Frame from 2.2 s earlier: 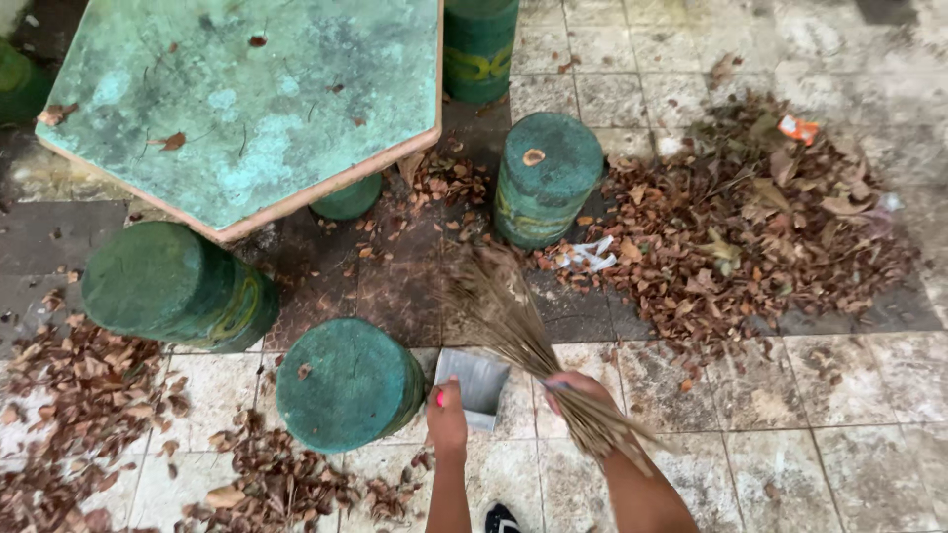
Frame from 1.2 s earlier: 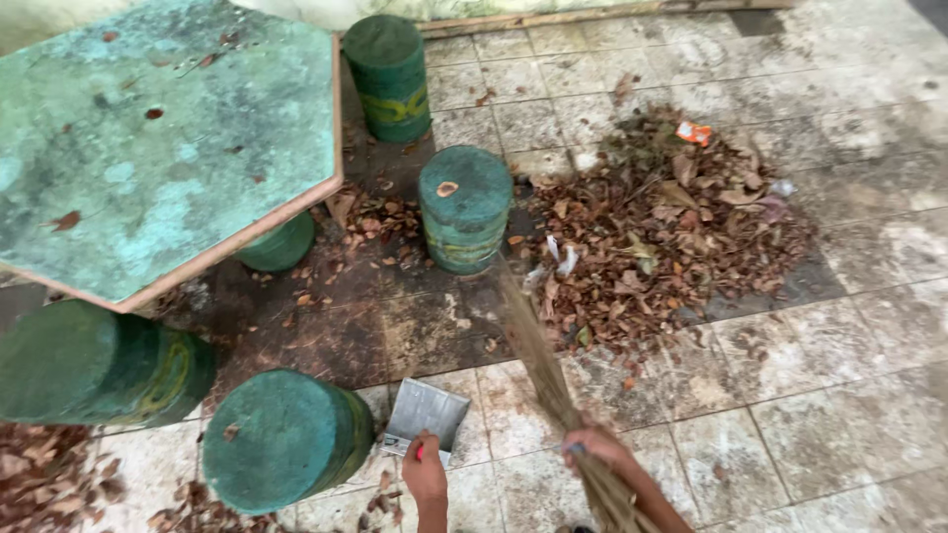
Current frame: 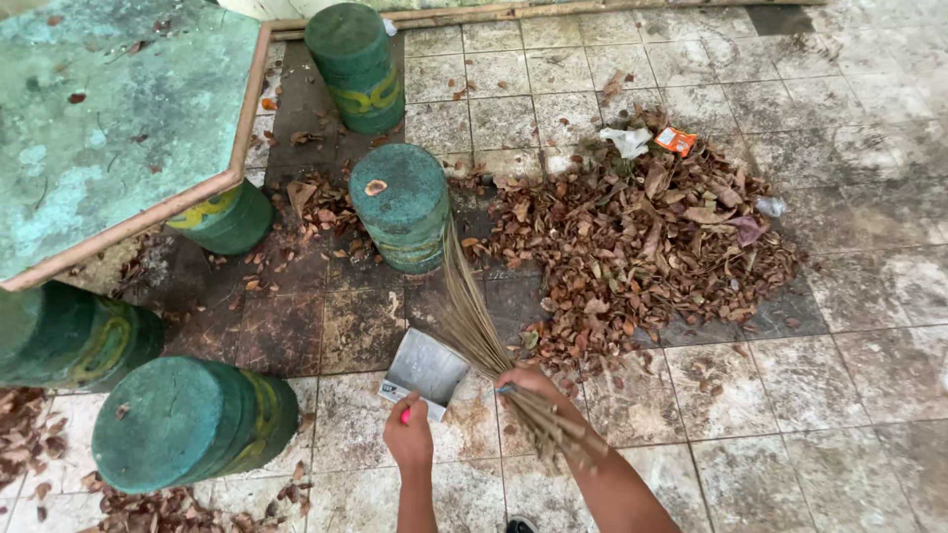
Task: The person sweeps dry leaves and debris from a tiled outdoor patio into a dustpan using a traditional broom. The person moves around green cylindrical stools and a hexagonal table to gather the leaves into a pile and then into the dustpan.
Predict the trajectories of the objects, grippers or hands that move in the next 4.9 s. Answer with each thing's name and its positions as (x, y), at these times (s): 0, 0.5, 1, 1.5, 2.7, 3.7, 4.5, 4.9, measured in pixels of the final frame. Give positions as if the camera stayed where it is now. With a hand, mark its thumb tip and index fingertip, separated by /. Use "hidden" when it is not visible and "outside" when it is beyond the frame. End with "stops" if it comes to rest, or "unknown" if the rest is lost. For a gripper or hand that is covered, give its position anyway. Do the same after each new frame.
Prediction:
stick broom: (492, 360) (534, 383) (558, 382) (589, 411) (586, 465) outside outside outside
metal dustpan with pink-tipped handle: (425, 370) (416, 384) (422, 393) (370, 450) (466, 473) outside outside outside
left hand: (418, 402)/(414, 395) (426, 414)/(419, 407) (419, 410)/(415, 408) (395, 471)/(388, 462) (468, 494)/(463, 486) outside outside outside
right hand: (495, 382)/(499, 380) (549, 423)/(556, 388) (574, 434)/(577, 390) (603, 449)/(605, 415) (586, 477)/(588, 488) outside outside outside

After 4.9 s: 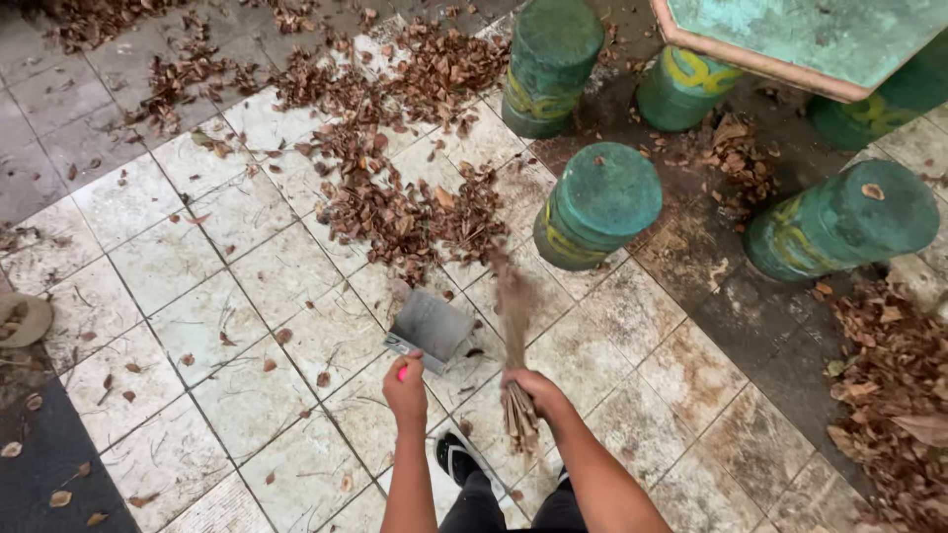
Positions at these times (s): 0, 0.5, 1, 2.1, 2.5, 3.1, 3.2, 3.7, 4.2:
stick broom: (515, 355) (533, 358) (513, 306) (495, 214) (544, 205) (442, 170) (439, 171) (407, 248) (421, 280)
metal dustpan with pink-tipped handle: (430, 329) (363, 322) (369, 281) (436, 170) (400, 159) (373, 171) (364, 188) (354, 328) (415, 459)
left hand: (415, 359)/(418, 353) (367, 354)/(368, 349) (379, 315)/(383, 315) (426, 207)/(429, 204) (409, 194)/(410, 193) (392, 217)/(392, 212) (392, 234)/(391, 230) (393, 347)/(391, 344) (450, 448)/(448, 447)
right hand: (499, 373)/(496, 383) (508, 377)/(513, 383) (512, 336)/(511, 320) (495, 238)/(495, 237) (531, 207)/(540, 211) (481, 192)/(478, 191) (469, 193)/(467, 187) (437, 259)/(419, 253) (449, 279)/(421, 274)

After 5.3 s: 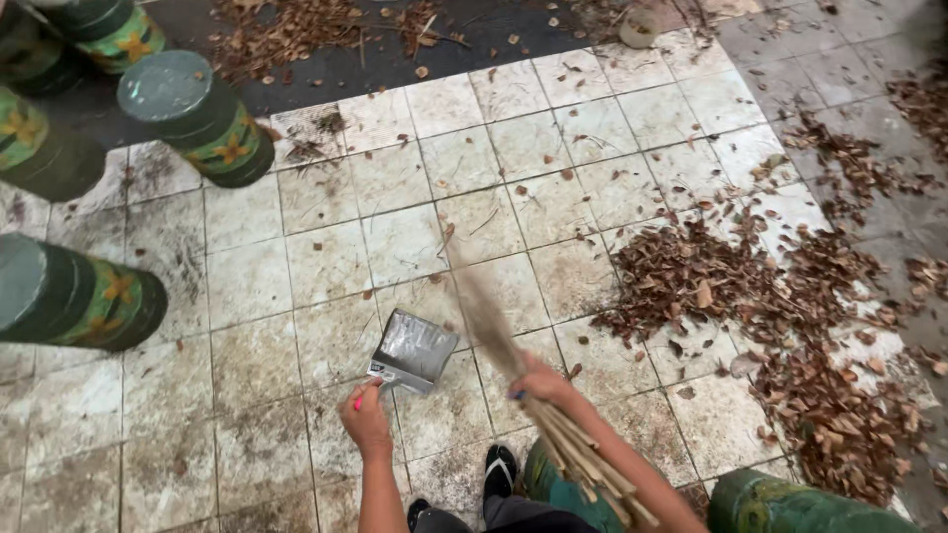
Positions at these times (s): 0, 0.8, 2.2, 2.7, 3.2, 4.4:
stick broom: (507, 358) (427, 318) (463, 131) (304, 168) (357, 151) (405, 71)
metal dustpan with pink-tipped handle: (413, 351) (373, 313) (331, 188) (295, 166) (286, 165) (304, 144)
left hand: (372, 388)/(376, 380) (355, 334)/(358, 328) (300, 211)/(304, 207) (274, 177)/(279, 176) (280, 162)/(286, 170) (276, 159)/(281, 164)
right hand: (510, 389)/(511, 357) (436, 345)/(428, 318) (449, 147)/(459, 135) (302, 178)/(299, 169) (353, 171)/(361, 158) (394, 82)/(396, 86)

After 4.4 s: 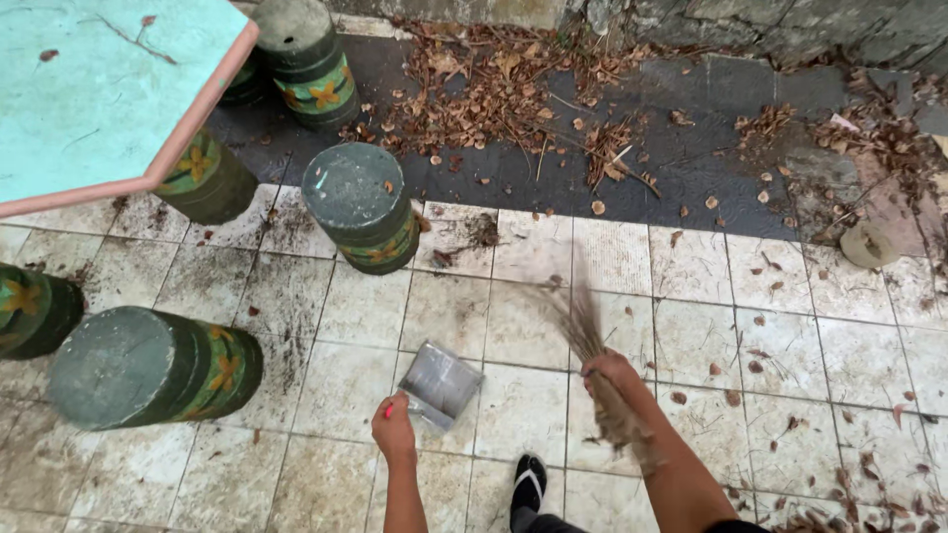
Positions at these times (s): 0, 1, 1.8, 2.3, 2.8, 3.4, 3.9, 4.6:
stick broom: (592, 352) (488, 355) (581, 376) (506, 317) (492, 241) (493, 205) (474, 208) (460, 118)
metal dustpan with pink-tipped handle: (440, 383) (432, 350) (467, 365) (446, 332) (425, 272) (413, 211) (396, 185) (397, 146)
left hand: (402, 397)/(404, 398) (415, 347)/(416, 349) (445, 357)/(447, 361) (415, 326)/(416, 334) (399, 284)/(397, 285) (378, 228)/(375, 222) (377, 201)/(373, 197) (365, 157)/(366, 153)
right hand: (574, 363)/(573, 359) (489, 370)/(485, 361) (579, 367)/(569, 370) (495, 318)/(493, 323) (478, 253)/(482, 251) (485, 208)/(486, 206) (472, 213)/(472, 221) (464, 127)/(459, 131)

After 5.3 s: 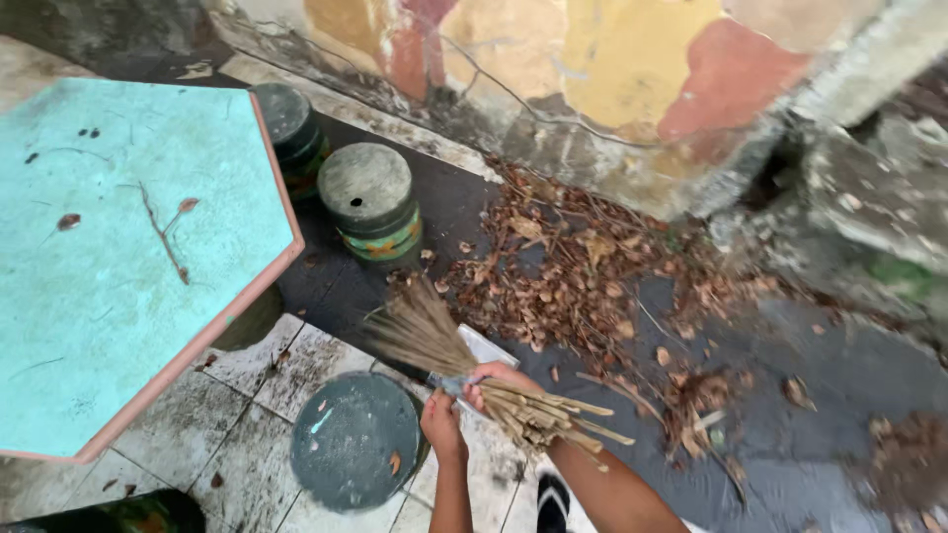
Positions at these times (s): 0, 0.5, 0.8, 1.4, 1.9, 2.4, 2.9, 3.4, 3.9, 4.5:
stick broom: (462, 370) (539, 349) (617, 386) (481, 367) (656, 483) (550, 478) (629, 504) (500, 395) (607, 507) (599, 457)
metal dustpan with pink-tipped handle: (481, 355) (478, 344) (465, 357) (446, 362) (453, 360) (490, 387) (514, 339) (454, 268) (486, 304) (471, 321)
left hand: (447, 395)/(449, 387) (449, 369)/(450, 371) (449, 370)/(449, 373) (431, 394)/(430, 398) (430, 372)/(430, 376) (466, 401)/(462, 404) (455, 340)/(454, 338) (424, 292)/(423, 288) (437, 309)/(432, 308) (435, 320)/(433, 319)
right hand: (472, 383)/(469, 388) (548, 361)/(543, 356) (607, 402)/(599, 400) (480, 387)/(478, 385) (626, 491)/(630, 489) (544, 511)/(548, 504) (595, 518)/(615, 506) (510, 420)/(507, 420) (570, 503)/(579, 503) (560, 470)/(584, 465)

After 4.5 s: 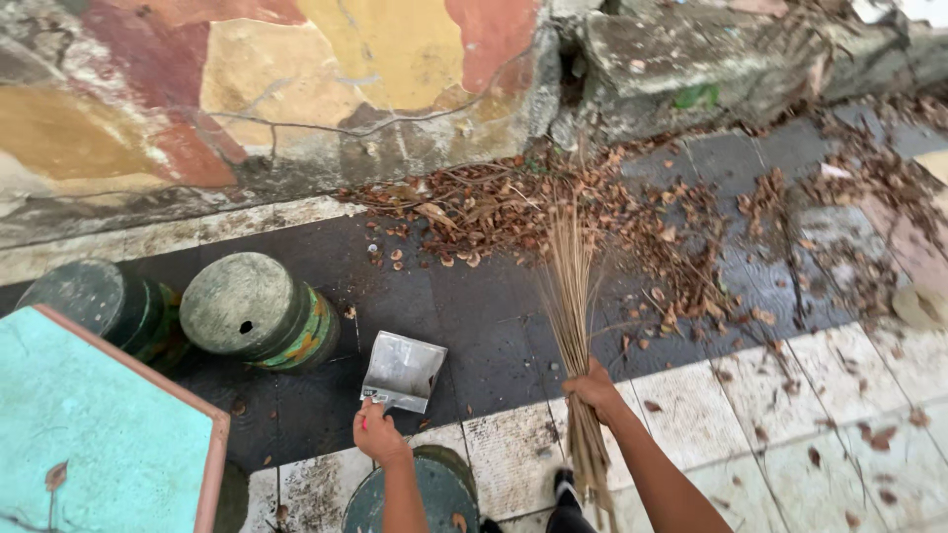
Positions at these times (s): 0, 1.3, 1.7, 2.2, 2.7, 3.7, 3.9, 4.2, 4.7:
stick broom: (575, 352) (381, 367) (552, 335) (532, 371) (579, 381) (507, 296) (459, 297) (333, 302) (415, 319)
metal dustpan with pink-tipped handle: (403, 372) (376, 385) (386, 381) (411, 354) (427, 343) (405, 311) (380, 308) (337, 317) (332, 332)
left hand: (376, 404)/(374, 404) (347, 389)/(351, 393) (359, 387)/(358, 387) (389, 368)/(390, 369) (422, 358)/(421, 361) (376, 326)/(376, 329) (354, 320)/(355, 323) (319, 332)/(325, 335) (302, 361)/(299, 364)
right hand: (566, 389)/(572, 368) (394, 380)/(392, 384) (556, 348)/(555, 355) (525, 393)/(539, 370) (546, 396)/(566, 382) (504, 311)/(503, 315) (449, 302)/(458, 310) (326, 302)/(331, 310) (401, 320)/(399, 325)

